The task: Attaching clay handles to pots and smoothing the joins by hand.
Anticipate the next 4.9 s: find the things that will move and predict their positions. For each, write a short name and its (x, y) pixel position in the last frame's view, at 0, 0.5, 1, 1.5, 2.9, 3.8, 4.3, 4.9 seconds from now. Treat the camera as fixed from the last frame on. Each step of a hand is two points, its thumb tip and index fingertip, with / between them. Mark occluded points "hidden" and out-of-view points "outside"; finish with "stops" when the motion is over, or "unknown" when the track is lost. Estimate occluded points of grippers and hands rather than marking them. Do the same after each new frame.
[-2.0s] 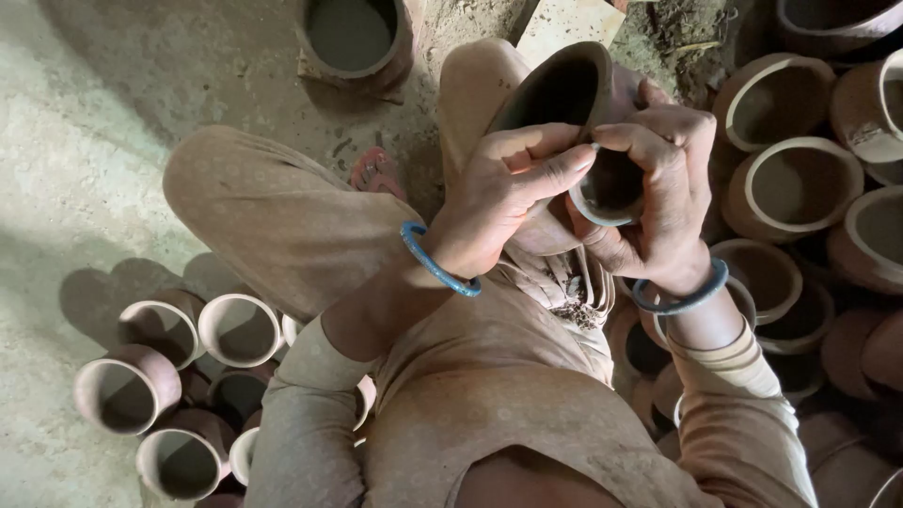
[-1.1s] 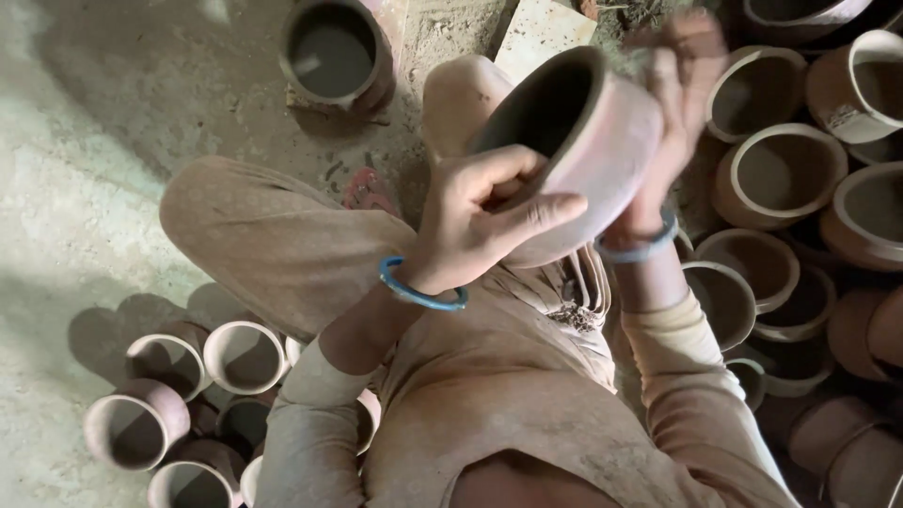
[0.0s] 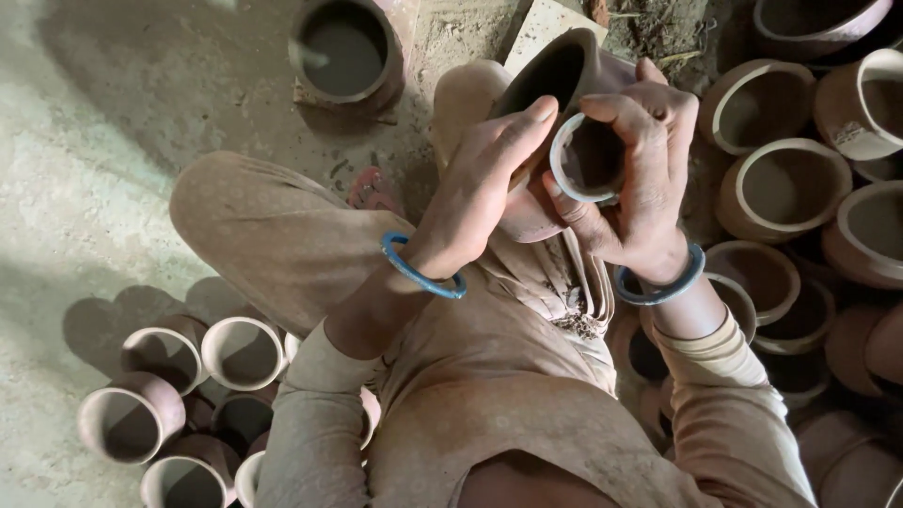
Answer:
wide reddish clay pot: (564, 120) (575, 115) (564, 107) (568, 109) (589, 137) (570, 116) (539, 120) (522, 115)
small ring-shaped scraping tool: (588, 158) (618, 178) (574, 220) (598, 186) (680, 60) (599, 166) (617, 167) (566, 163)
left hand: (540, 106)/(577, 135) (571, 140)/(579, 146) (536, 87)/(565, 82) (557, 98)/(582, 101) (554, 127)/(557, 164) (510, 80)/(582, 104) (518, 111)/(528, 97) (495, 107)/(507, 105)
right hand: (543, 173)/(590, 102) (583, 192)/(628, 129) (550, 197)/(604, 190) (561, 183)/(620, 134) (714, 58)/(707, 8) (563, 202)/(608, 112) (578, 191)/(623, 116) (522, 185)/(569, 113)

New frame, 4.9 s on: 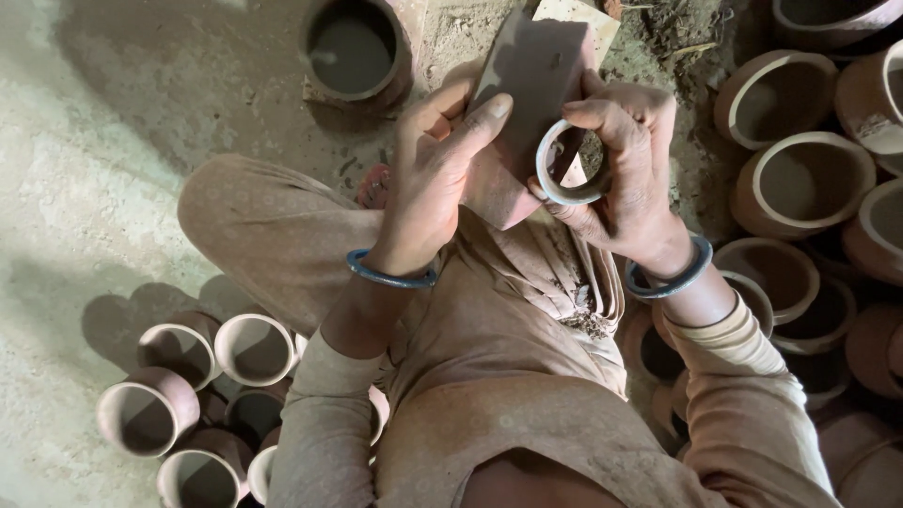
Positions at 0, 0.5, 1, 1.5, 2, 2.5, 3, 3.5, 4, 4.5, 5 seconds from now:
wide reddish clay pot: (529, 113) (530, 103) (542, 104) (551, 95) (556, 142) (511, 136) (502, 139) (538, 135) (532, 111) (503, 144) (511, 151)
small ring-shaped scraping tool: (573, 162) (614, 202) (597, 136) (573, 213) (630, 163) (685, 114) (660, 159) (640, 59) (533, 255) (642, 169) (604, 180)
left hand: (501, 105)/(514, 102) (502, 118)/(508, 105) (524, 153)/(538, 156) (526, 134)/(537, 160) (446, 142)/(460, 136) (411, 121)/(454, 94) (403, 128)/(439, 109) (444, 131)/(479, 147) (439, 104)/(462, 123) (425, 164)/(417, 122) (405, 140)/(439, 120)
right hand: (527, 184)/(576, 111) (574, 204)/(634, 159) (559, 148)/(616, 76) (544, 203)/(599, 166) (678, 84)/(636, 54) (716, 117)/(685, 78) (636, 181)/(689, 116) (605, 87)/(648, 29) (522, 276)/(536, 215) (610, 187)/(655, 147) (578, 202)/(612, 146)

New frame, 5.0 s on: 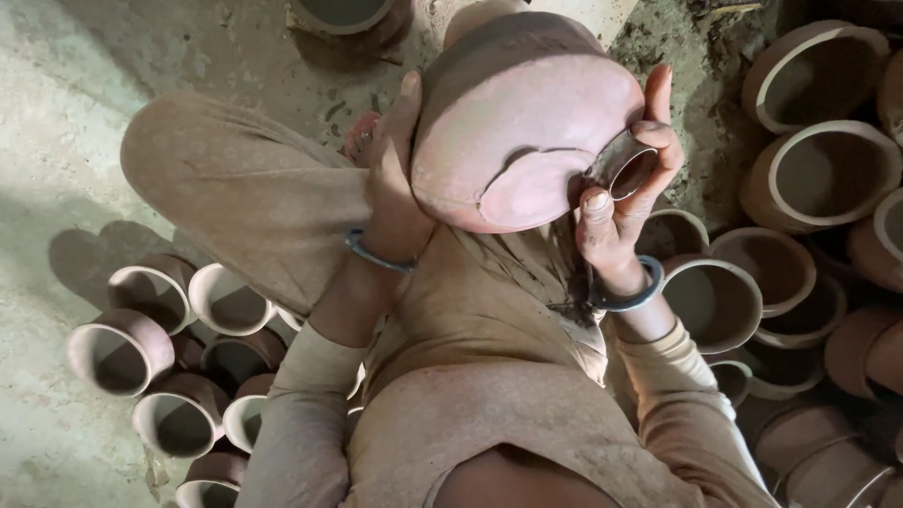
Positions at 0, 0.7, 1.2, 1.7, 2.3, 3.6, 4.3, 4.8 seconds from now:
wide reddish clay pot: (525, 124) (527, 135) (523, 135) (564, 135) (563, 105) (534, 108) (614, 76) (560, 92)
small ring-shaped scraping tool: (625, 167) (607, 190) (584, 196) (683, 38) (703, 77) (586, 166) (706, 92) (655, 135)
left hand: (406, 103)/(446, 81) (472, 54)/(500, 49) (483, 54)/(497, 85) (538, 45)/(541, 76) (433, 62)/(489, 52) (540, 6)/(556, 39) (514, 89)/(543, 74) (448, 22)/(481, 35)
right hand: (594, 189)/(639, 128) (573, 220)/(590, 154) (571, 216)/(566, 159) (676, 61)/outside (722, 103)/(701, 55) (555, 187)/(571, 120) (721, 107)/(724, 52) (621, 155)/(676, 82)

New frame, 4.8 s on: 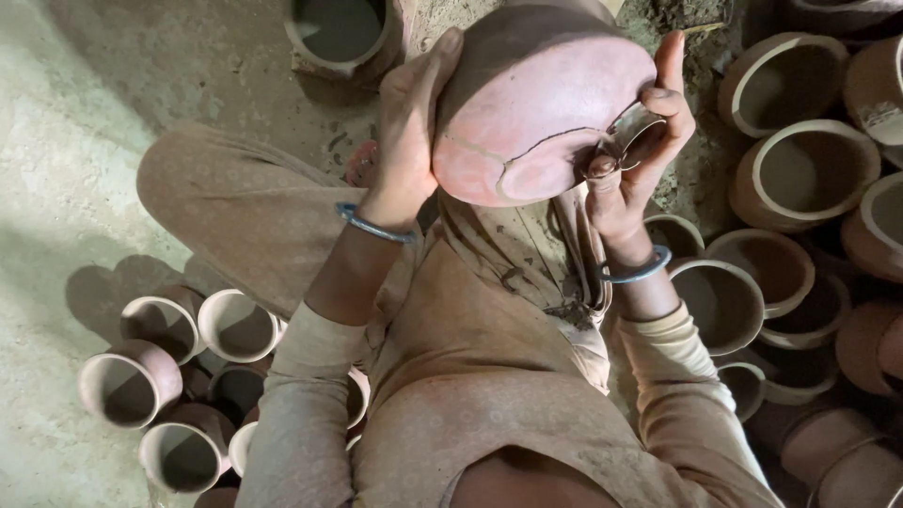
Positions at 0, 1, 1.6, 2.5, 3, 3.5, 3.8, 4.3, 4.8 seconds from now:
wide reddish clay pot: (543, 106) (556, 95) (707, 202) hidden hidden hidden hidden hidden hidden
small ring-shaped scraping tool: (636, 140) (649, 185) (861, 302) hidden hidden hidden (712, 221) (518, 125) (522, 89)
round clay pot with dark interior: (343, 27) (343, 27) (343, 27) (343, 27) (343, 27) (343, 27) outside outside outside
left hand: (433, 49)/(465, 59) (499, 6)/(524, 28) (590, 95)/(615, 97) (435, 38)/(429, 4) (423, 17)/(415, 7) (456, 99)/(441, 77) (428, 80)/(408, 49) (348, 30)/(338, 42) outside
right hand: (606, 161)/(653, 89) (602, 196)/(630, 136) (874, 352)/(869, 277) unknown

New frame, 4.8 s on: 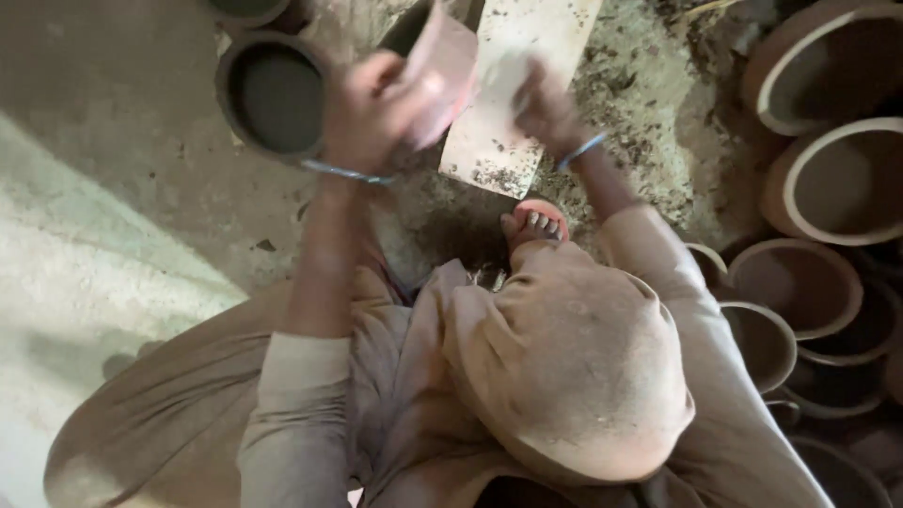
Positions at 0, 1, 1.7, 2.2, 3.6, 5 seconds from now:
small ring-shaped scraping tool: (537, 158) (547, 42) (628, 133) (655, 32) hidden (681, 78)
round clay pot with dark interior: (427, 73) (569, 96) (572, 94) (585, 82) (592, 105) (596, 82)
left hand: (425, 74)/(415, 88) (547, 163)/(533, 154) (562, 156)/(558, 159) (544, 146)/(562, 123) (562, 167)/(560, 165) (553, 132)/(573, 122)
right hand: (509, 112)/(506, 99) (544, 55)/(529, 16) (606, 138)/(637, 101) (643, 41)/outside (642, 73)/(631, 43) (673, 83)/(690, 48)

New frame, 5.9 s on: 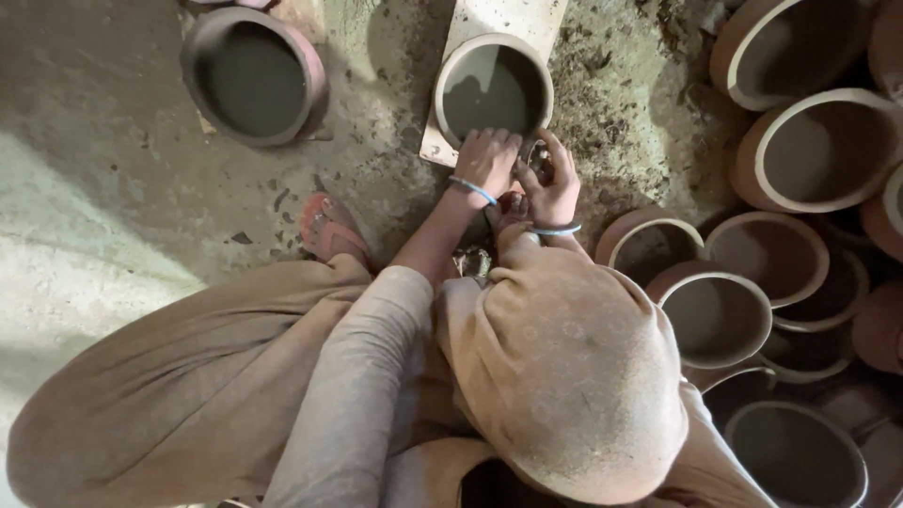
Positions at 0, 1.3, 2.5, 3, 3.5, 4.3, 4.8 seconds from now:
small ring-shaped scraping tool: (538, 155) hidden (537, 82) (541, 117) (546, 149) hidden hidden
round clay pot with dark interior: (494, 95) (497, 108) (493, 105) (499, 113) (492, 107) (498, 103) (497, 112)
left hand: (513, 168)/(513, 140) (481, 165)/(478, 165) (486, 162)/(487, 160) (482, 162)/(478, 161) (499, 160)/(498, 159) (492, 163)/(497, 157) (495, 167)/(502, 155)
right hand: (521, 168)/(543, 131) (552, 103)/(562, 77) (534, 101)/(521, 68) (481, 71)/(471, 32) (530, 153)/(550, 125) (569, 79)/(566, 48) (463, 58)/(444, 44)

